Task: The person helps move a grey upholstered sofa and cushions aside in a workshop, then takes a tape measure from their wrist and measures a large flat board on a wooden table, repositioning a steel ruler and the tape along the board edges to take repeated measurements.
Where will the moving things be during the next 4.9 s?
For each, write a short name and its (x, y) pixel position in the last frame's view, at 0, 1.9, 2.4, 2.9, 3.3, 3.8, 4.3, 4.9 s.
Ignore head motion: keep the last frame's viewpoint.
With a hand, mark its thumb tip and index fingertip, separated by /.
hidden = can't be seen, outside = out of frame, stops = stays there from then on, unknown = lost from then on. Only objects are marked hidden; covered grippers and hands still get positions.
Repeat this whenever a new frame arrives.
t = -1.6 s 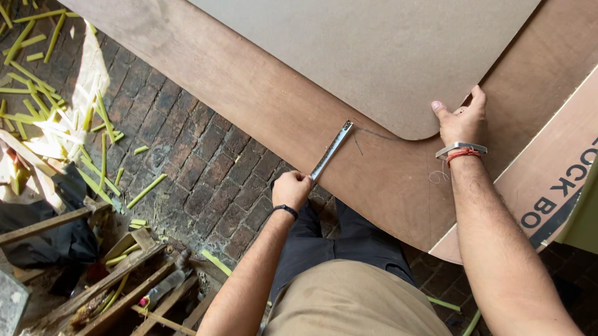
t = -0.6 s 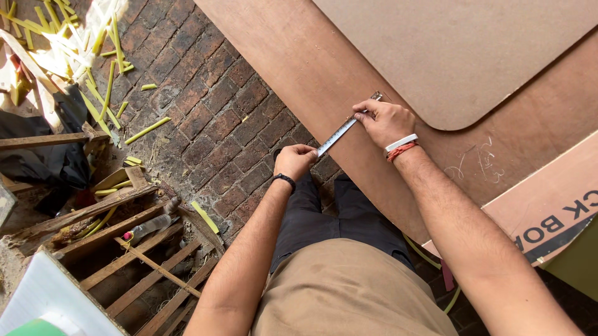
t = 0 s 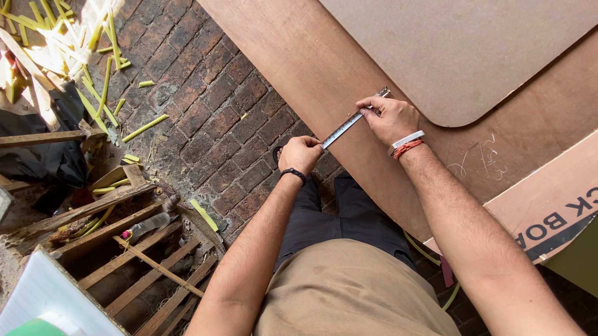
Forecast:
steel tape measure: (342, 130) (356, 138) (355, 134) (353, 134) (276, 88) outside outside outside
grey board with rounded corners: (456, 45) hidden hidden hidden outside stops
left hand: (319, 149)/(320, 147) (324, 164)/(322, 160) (323, 160)/(323, 157) (320, 162)/(320, 159) (253, 123)/(253, 120) (113, 9)/(119, 10) outside outside

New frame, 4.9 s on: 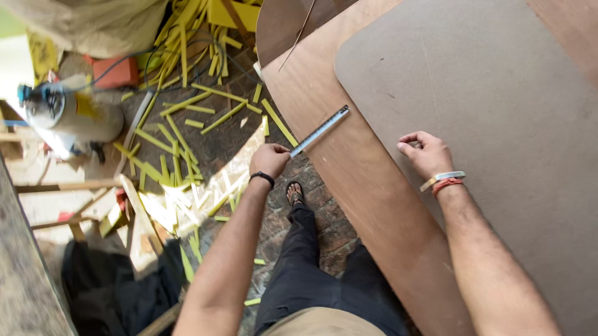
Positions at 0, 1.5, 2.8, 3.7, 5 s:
steel tape measure: (315, 134) (330, 137) (335, 137) (335, 135) (401, 194)
grey board with rounded corners: (495, 140) (488, 151) (492, 153) (490, 158) (506, 216)
left hand: (285, 157)/(287, 154) (297, 155)/(301, 152) (301, 155)/(304, 154) (299, 154)/(302, 153) (378, 210)/(380, 213)
right hand: (401, 145)/(403, 143) (390, 161)/(407, 133) (395, 156)/(408, 128) (394, 157)/(408, 128) (393, 219)/(386, 214)

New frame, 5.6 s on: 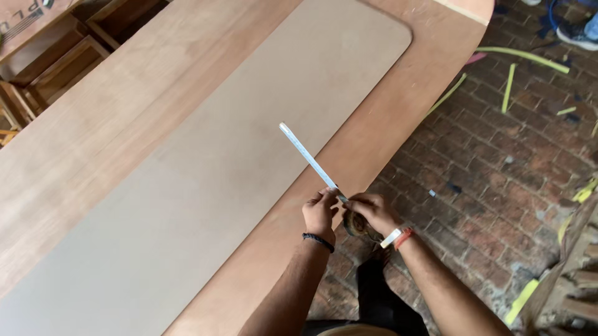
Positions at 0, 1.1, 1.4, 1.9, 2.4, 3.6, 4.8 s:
steel tape measure: (324, 175) (434, 104) (429, 116) (418, 123) (401, 137) (442, 57) (394, 6)
grey board with rounded corners: (206, 182) (243, 150) (234, 173) (232, 172) (238, 180) (229, 179) (260, 166)
left hand: (333, 192)/(336, 190) (392, 79)/(373, 83) (393, 82)/(371, 85) (376, 92)/(362, 92) (366, 107)/(339, 104) (353, 106)/(334, 105) (362, 37)/(358, 35)
right hand: (352, 202)/(348, 205) (456, 113)/(455, 121) (449, 122)/(449, 131) (441, 128)/(441, 138) (425, 146)/(427, 155) (468, 58)/(466, 64) outside

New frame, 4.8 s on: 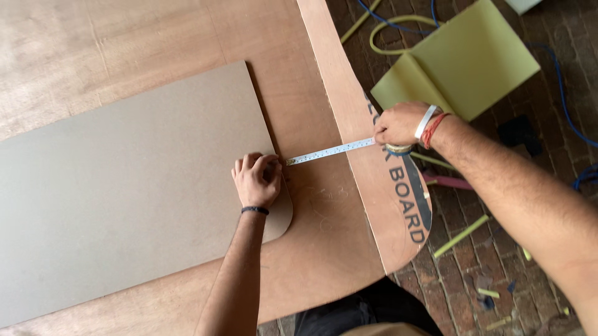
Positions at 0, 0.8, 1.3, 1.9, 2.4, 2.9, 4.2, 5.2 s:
steel tape measure: (348, 147) (324, 82) (324, 85) (333, 78) (332, 81) (331, 81) (323, 45) (298, 53)
grey board with rounded corners: (136, 191) (123, 215) (128, 211) (132, 207) (136, 207) (127, 213) (132, 210) (105, 193)
left hand: (276, 167)/(274, 160) (264, 103)/(259, 98) (265, 106)/(264, 101) (261, 106)/(261, 105) (259, 105)/(258, 100) (258, 103)/(250, 96) (272, 107)/(248, 87) (253, 87)/(242, 74)
right hand: (381, 137)/(382, 141) (354, 71)/(357, 72) (347, 78)/(357, 67) (363, 65)/(376, 65) (364, 68)/(381, 67) (366, 66)/(381, 66) (357, 32)/(370, 30) (314, 85)/(313, 94)

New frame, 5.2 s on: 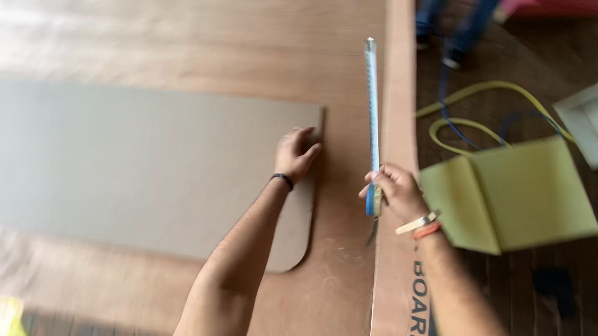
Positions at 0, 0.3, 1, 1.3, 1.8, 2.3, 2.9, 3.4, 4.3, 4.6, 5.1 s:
steel tape measure: (374, 140) (253, 152) outside outside outside outside outside outside outside outside outside
grey board with rounded corners: (149, 168) (117, 134) (117, 134) (117, 134) (117, 134) (75, 189) (70, 195) (73, 197) (83, 197) (84, 195) (88, 196)
left hand: (321, 149)/(316, 134) (245, 204)/(257, 199) outside outside outside outside outside outside outside outside outside
right hand: (376, 173)/(371, 180) (253, 197)/(253, 205) outside outside outside outside outside outside outside outside outside

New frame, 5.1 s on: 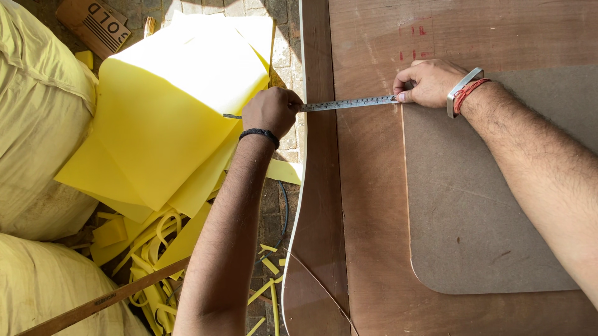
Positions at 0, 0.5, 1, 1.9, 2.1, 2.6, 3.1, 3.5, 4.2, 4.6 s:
steel tape measure: (340, 104) (342, 105) (344, 108) (592, 206) outside outside outside outside outside outside
grey board with rounded corners: (486, 196) (490, 199) (490, 202) (536, 124) (536, 124) (536, 124) (536, 124) (536, 124) outside outside
left hand: (294, 104)/(299, 106) (296, 104)/(300, 108) (298, 109)/(299, 111) (562, 239)/(566, 237) outside outside outside outside outside outside
right hand: (396, 102)/(400, 98) (398, 101)/(404, 98) (400, 104)/(404, 99) (584, 250)/(569, 244) outside outside outside outside outside outside

